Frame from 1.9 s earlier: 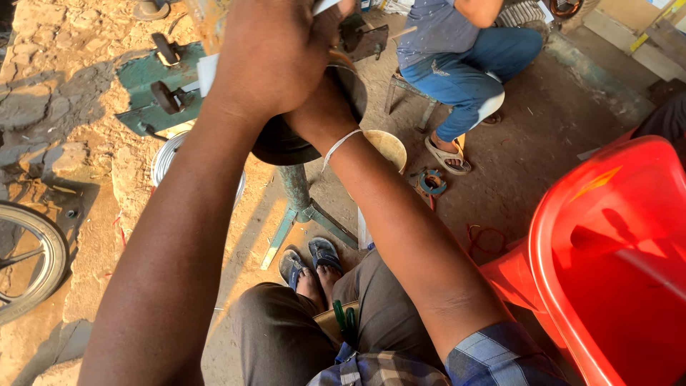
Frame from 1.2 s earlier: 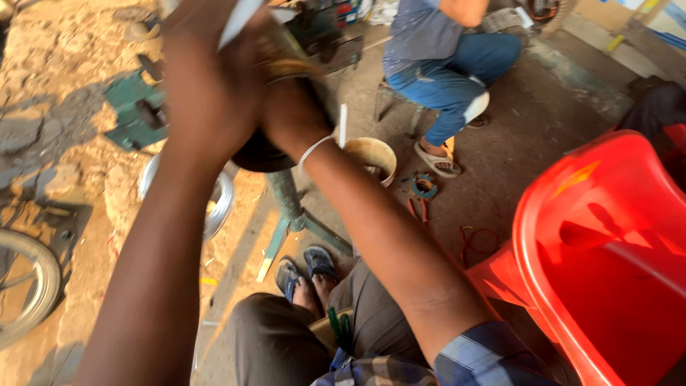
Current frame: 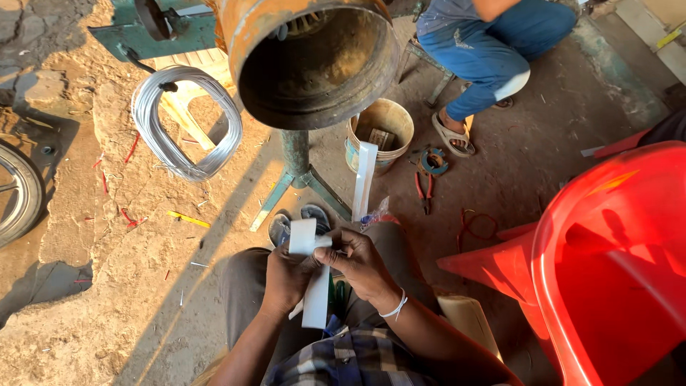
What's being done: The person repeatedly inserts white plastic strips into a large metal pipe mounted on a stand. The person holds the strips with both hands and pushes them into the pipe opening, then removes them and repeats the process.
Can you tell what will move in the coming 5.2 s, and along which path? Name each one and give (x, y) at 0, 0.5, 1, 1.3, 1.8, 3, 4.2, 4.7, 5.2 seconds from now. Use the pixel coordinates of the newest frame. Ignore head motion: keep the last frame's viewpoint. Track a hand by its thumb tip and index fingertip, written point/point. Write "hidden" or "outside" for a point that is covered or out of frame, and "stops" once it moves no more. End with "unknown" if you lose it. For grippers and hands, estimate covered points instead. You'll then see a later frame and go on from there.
bunch of white plastic strips: (302, 242) (310, 260) (287, 248) (270, 235) (177, 128) outside outside outside outside
white plastic strip: (317, 292) (342, 254) (339, 261) (321, 252) (297, 158) hidden hidden hidden hidden
left hand: (326, 255)/(321, 243) (323, 262)/(323, 244) (307, 256)/(302, 242) (297, 242)/(294, 228) (213, 125)/(215, 114) outside outside unknown
right hand: (320, 252)/(321, 246) (336, 249)/(340, 241) (322, 273)/(322, 255) (319, 274)/(311, 251) (306, 199)/(280, 166) (286, 34)/(285, 11) (285, 37)/(288, 25) (289, 13)/(287, 7) (278, 8)/outside

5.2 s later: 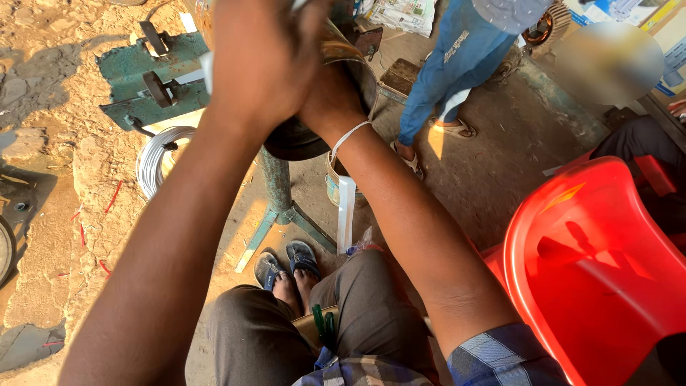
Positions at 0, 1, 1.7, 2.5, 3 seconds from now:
bunch of white plastic strips: (247, 41) (300, 284) (294, 289) (242, 27) (268, 45)
white plastic strip: hidden (343, 290) (341, 292) (324, 185) hidden
left hand: (303, 16)/(294, 0) (313, 290)/(314, 275) (315, 290)/(315, 285) (266, 44)/(256, 40) (333, 43)/(320, 39)
right hand: (281, 72)/(280, 56) (332, 294)/(335, 275) (336, 305)/(331, 288) (336, 215)/(322, 180) (304, 101)/(294, 83)

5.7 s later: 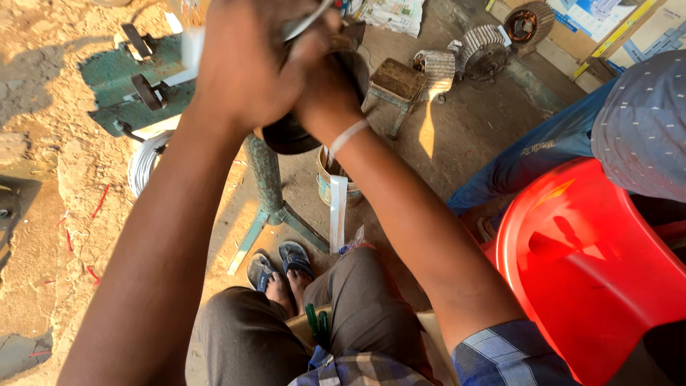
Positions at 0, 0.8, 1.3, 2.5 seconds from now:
bunch of white plastic strips: (284, 34) (268, 260) (285, 269) (283, 295)
left hand: (319, 28)/(306, 10) (288, 260)/(277, 258) (300, 282)/(301, 273) (305, 297)/(295, 270)
right hand: (281, 69)/(279, 55) (289, 283)/(286, 252) (318, 288)/(318, 267) (323, 294)/(324, 279)

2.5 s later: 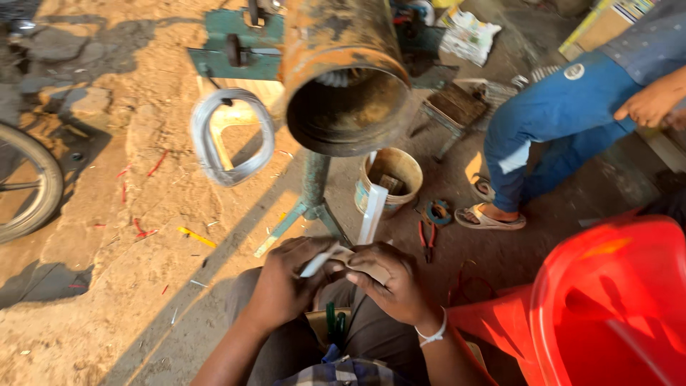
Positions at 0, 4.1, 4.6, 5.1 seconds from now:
bunch of white plastic strips: (316, 263) hidden (232, 61) (281, 231)

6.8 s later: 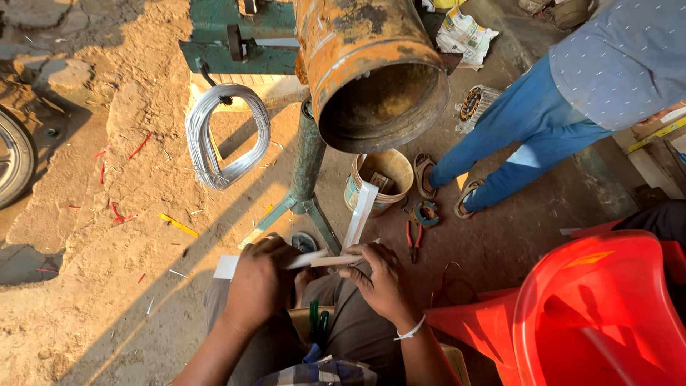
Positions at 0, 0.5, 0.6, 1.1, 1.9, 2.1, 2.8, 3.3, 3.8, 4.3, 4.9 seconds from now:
bunch of white plastic strips: (273, 264) (287, 273) (291, 273) (301, 253) outside (418, 4) outside (362, 119) (342, 162) (332, 222) (321, 164)
white plastic strip: (338, 261) (341, 275) (344, 275) (343, 259) hidden hidden hidden (413, 180) (387, 192) (390, 238) (369, 206)
left hand: (302, 275)/(302, 262) (318, 289)/(331, 271) (317, 290)/(330, 273) (327, 263)/(329, 249) (492, 14)/(473, 5) (490, 15)/(457, 17) (482, 8)/(452, 4) (389, 134)/(389, 98) (367, 191)/(361, 170) (366, 239)/(364, 219) (350, 196)/(350, 186)
right hand: (341, 270)/(349, 254) (334, 292)/(335, 267) (335, 289)/(336, 266) (342, 286)/(338, 271) (382, 98)/(380, 99) (387, 98)/(383, 94) (382, 106)/(383, 114) (409, 160)/(412, 154) (403, 201)/(411, 193) (385, 244)/(381, 230) (376, 238)/(367, 214)

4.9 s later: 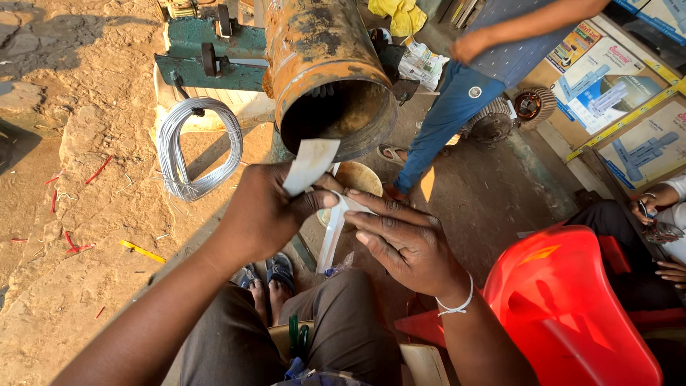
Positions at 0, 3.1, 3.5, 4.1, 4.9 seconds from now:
bunch of white plastic strips: (304, 172) hidden hidden (263, 75) (306, 71)
large rusty metal pipe: (324, 64) (324, 64) (324, 64) (313, 37) (341, 58)
right hand: (360, 237)/(351, 215) (331, 76)/(338, 70) (342, 49)/(347, 38) (330, 111)/(349, 76) (407, 94)/(402, 63)

